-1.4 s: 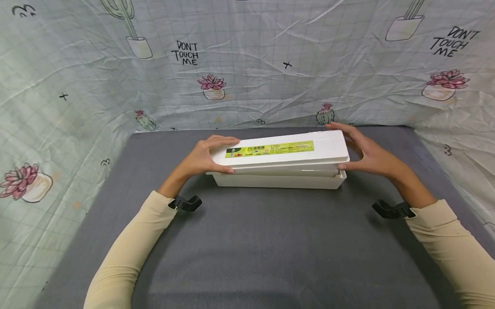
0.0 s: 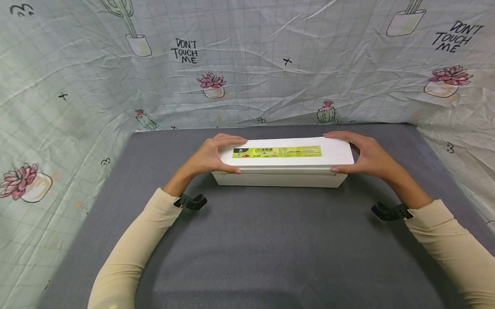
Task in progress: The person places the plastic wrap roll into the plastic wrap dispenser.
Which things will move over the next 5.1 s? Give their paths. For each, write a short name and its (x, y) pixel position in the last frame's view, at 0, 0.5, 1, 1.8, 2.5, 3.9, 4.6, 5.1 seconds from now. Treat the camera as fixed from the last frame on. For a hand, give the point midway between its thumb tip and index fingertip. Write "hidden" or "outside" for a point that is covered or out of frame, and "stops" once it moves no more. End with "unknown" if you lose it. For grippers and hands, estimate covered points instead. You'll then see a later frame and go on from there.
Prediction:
left hand: (242, 157) (234, 158) (236, 155) (236, 158) (236, 158) (233, 163) stops
right hand: (330, 155) (332, 155) (335, 155) (331, 158) (328, 158) (328, 166) stops

